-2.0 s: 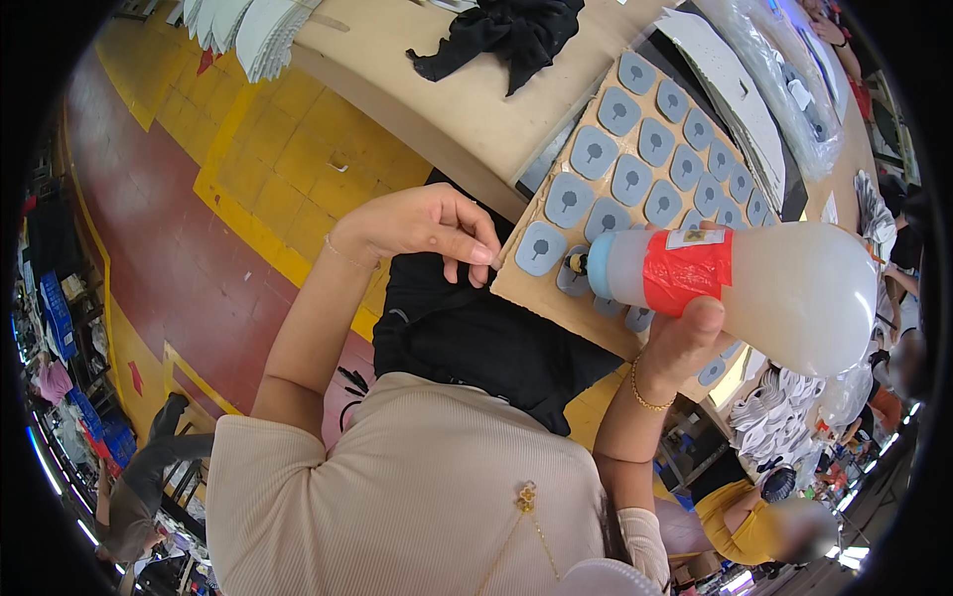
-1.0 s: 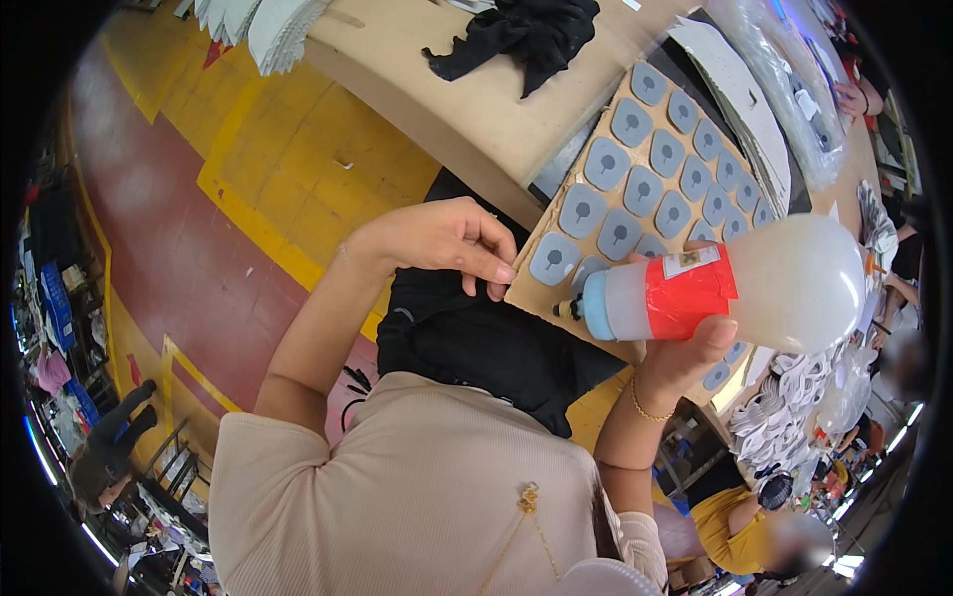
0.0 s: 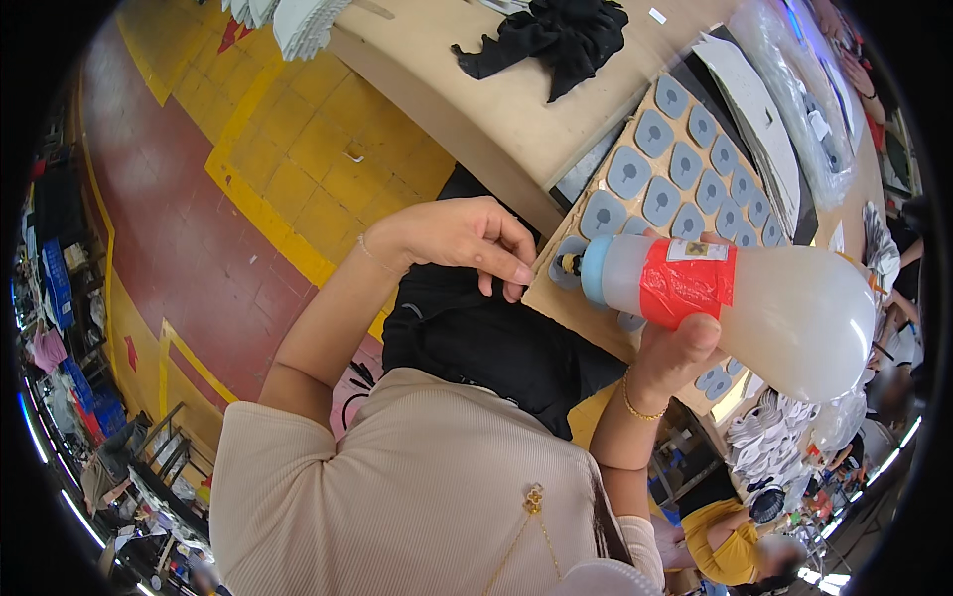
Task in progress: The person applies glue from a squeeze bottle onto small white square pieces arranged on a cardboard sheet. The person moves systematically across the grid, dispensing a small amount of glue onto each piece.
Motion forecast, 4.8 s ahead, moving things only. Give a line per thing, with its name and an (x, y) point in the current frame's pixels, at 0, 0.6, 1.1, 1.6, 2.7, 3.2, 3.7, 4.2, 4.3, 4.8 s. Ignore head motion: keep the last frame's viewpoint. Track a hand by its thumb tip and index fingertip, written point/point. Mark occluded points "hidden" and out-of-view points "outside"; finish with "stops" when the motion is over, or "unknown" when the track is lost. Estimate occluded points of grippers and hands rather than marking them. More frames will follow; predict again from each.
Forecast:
translucent glue squeeze bottle with red tape and blue cap: (727, 295) (779, 293) (724, 142) (662, 135) (744, 184) (833, 223) (802, 255) (794, 254) (809, 265) (800, 289)
left hand: (528, 279)/(519, 285) (527, 281)/(520, 287) (544, 304)/(543, 302) (542, 304)/(543, 304) (540, 311)/(548, 305) (536, 310)/(544, 304) (538, 311)/(536, 306) stops
right hand: (706, 330)/(736, 240) (797, 346)/(777, 234) (635, 196)/(662, 130) (589, 211)/(625, 131) (674, 242)/(689, 177) (867, 235)/(796, 179) (760, 276)/(766, 222) (754, 275)/(757, 223) (791, 280)/(777, 229) (759, 304)/(772, 261)

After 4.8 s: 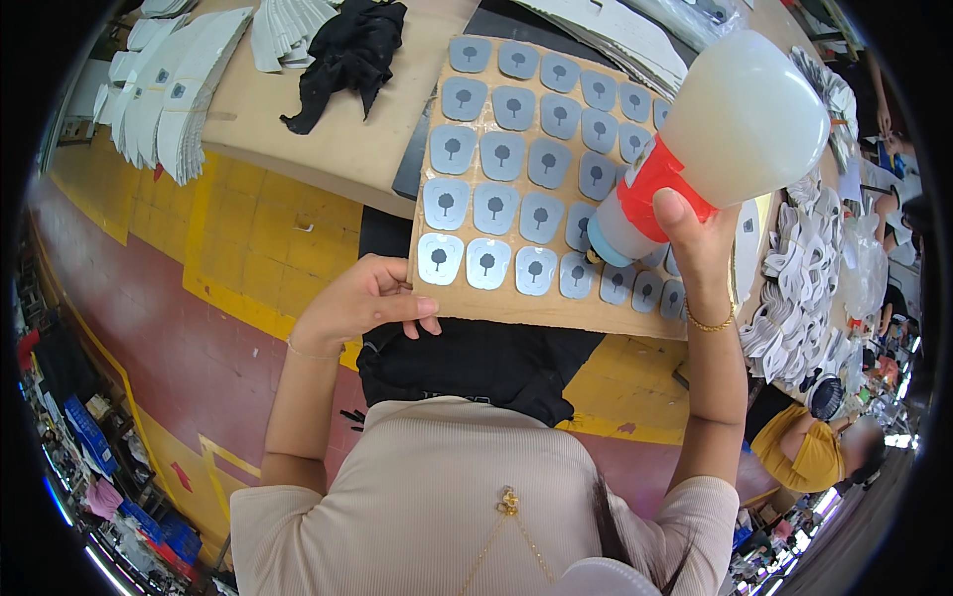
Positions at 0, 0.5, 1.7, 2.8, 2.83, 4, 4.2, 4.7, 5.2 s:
translucent glue squeeze bottle with red tape and blue cap: (703, 153) (714, 157) (780, 205) (797, 241) (801, 243) (804, 281) (799, 280) (822, 325) (780, 334)
left hand: (435, 305)/(439, 300) (434, 304)/(439, 299) (426, 300)/(430, 299) (418, 299)/(424, 298) (418, 299)/(423, 297) (416, 294)/(414, 300) (417, 292)/(413, 298) (416, 292)/(414, 297) (406, 294)/(415, 290)
right hand: (651, 194)/(660, 142) (688, 185)/(680, 131) (782, 222)/(759, 164) (780, 246)/(782, 211) (786, 249)/(789, 214) (789, 278)/(802, 261) (779, 276)/(790, 261) (836, 341)/(830, 293) (779, 330)/(793, 317)

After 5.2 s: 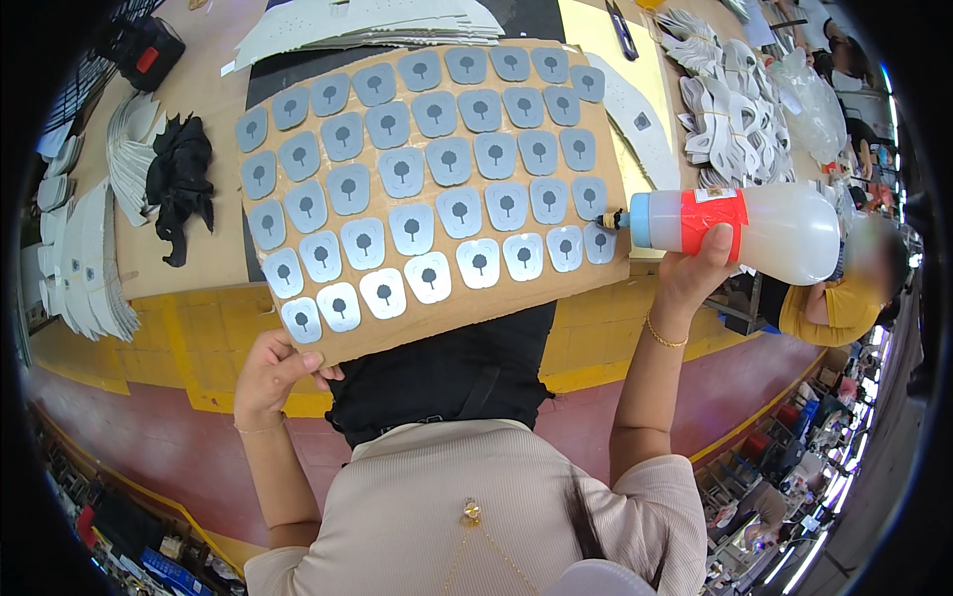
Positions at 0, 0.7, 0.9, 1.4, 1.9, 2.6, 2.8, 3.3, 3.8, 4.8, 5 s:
translucent glue squeeze bottle with red tape and blue cap: (730, 226) (757, 238) (722, 234) (730, 237) (678, 225) (657, 214) (633, 218) (646, 215) (581, 214) (557, 216) (595, 211)
right hand: (722, 225)/(741, 198) (754, 251)/(749, 198) (708, 246)/(724, 191) (712, 250)/(717, 190) (650, 246)/(677, 176) (635, 243)/(647, 164) (587, 246)/(627, 166) (637, 256)/(622, 155) (544, 256)/(575, 157) (544, 286)/(551, 147) (634, 340)/(596, 127)

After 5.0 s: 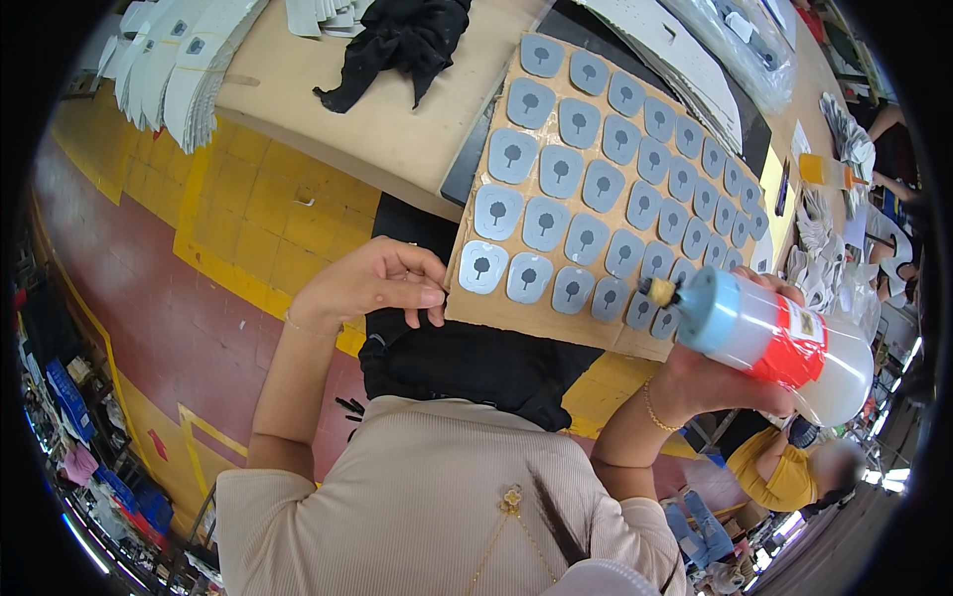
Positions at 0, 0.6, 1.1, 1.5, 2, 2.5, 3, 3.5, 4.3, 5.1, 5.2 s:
translucent glue squeeze bottle with red tape and blue cap: (771, 338) (693, 303) (703, 293) (660, 285) (800, 231) (822, 301) (831, 374) (802, 368) (808, 365) (803, 354) (804, 353)
left hand: (439, 296)/(449, 295) (445, 296)/(451, 297) (445, 293)/(453, 292) (447, 291)/(459, 290) (433, 287)/(446, 279) (437, 286)/(453, 270) (441, 319)/(462, 295) (447, 310)/(458, 284) (449, 315)/(463, 295) (448, 324)/(461, 305) (448, 324)/(461, 306)
right hand: (774, 420)/(783, 284) (641, 331)/(692, 239) (669, 335)/(702, 228) (585, 315)/(651, 214) (848, 324)/(775, 146) (728, 293)/(816, 197) (823, 363)/(830, 327) (789, 344)/(800, 335) (805, 354)/(810, 332) (792, 342)/(802, 314) (792, 342)/(802, 313)

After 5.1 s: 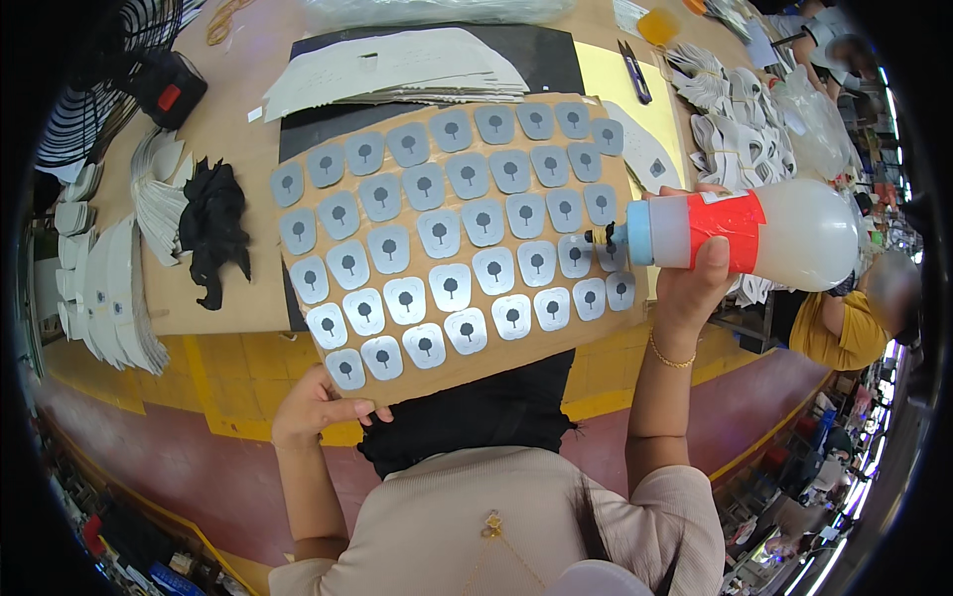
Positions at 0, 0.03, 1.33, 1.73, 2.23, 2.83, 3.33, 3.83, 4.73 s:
translucent glue squeeze bottle with red tape and blue cap: (740, 234) (740, 233) (635, 203) (637, 201) (587, 205) (513, 215) (459, 225) (414, 233) (370, 230)
right hand: (706, 236)/(719, 186) (704, 237)/(716, 186) (558, 230)/(603, 163) (560, 234)/(595, 151) (501, 252)/(545, 161) (435, 268)/(479, 172) (383, 287)/(432, 172) (345, 302)/(396, 170) (326, 290)/(346, 188)

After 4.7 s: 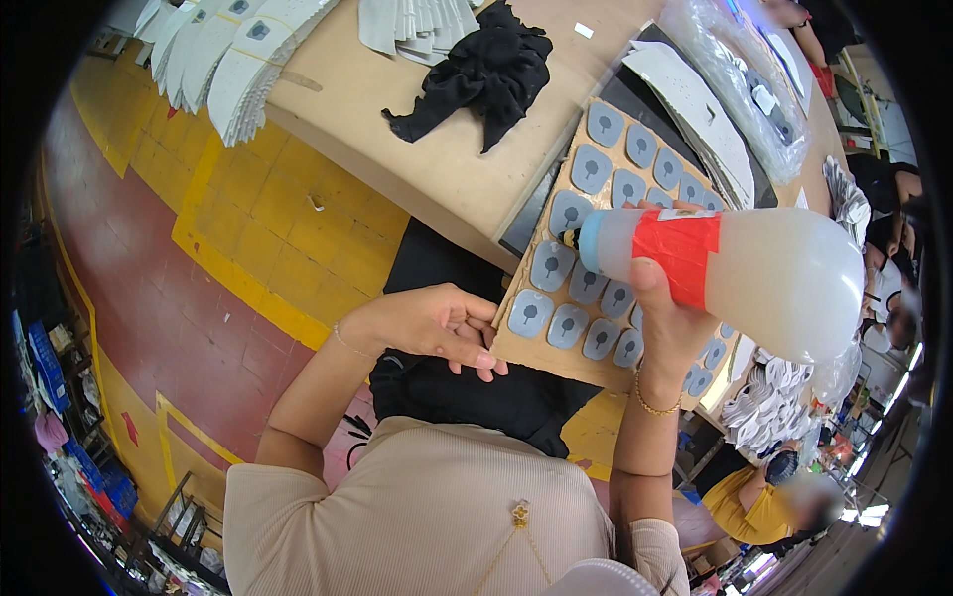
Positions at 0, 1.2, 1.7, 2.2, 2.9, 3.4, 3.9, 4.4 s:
translucent glue squeeze bottle with red tape and blue cap: (715, 264) (760, 309) (782, 336) (762, 331) (771, 349) (786, 369) (766, 349) (792, 380)
right hand: (630, 259)/(695, 209) (708, 293)/(752, 260) (753, 323)/(777, 287) (724, 311)/(757, 289) (738, 324)/(766, 312) (762, 344)/(783, 335) (728, 326)/(762, 312) (772, 353)/(794, 344)

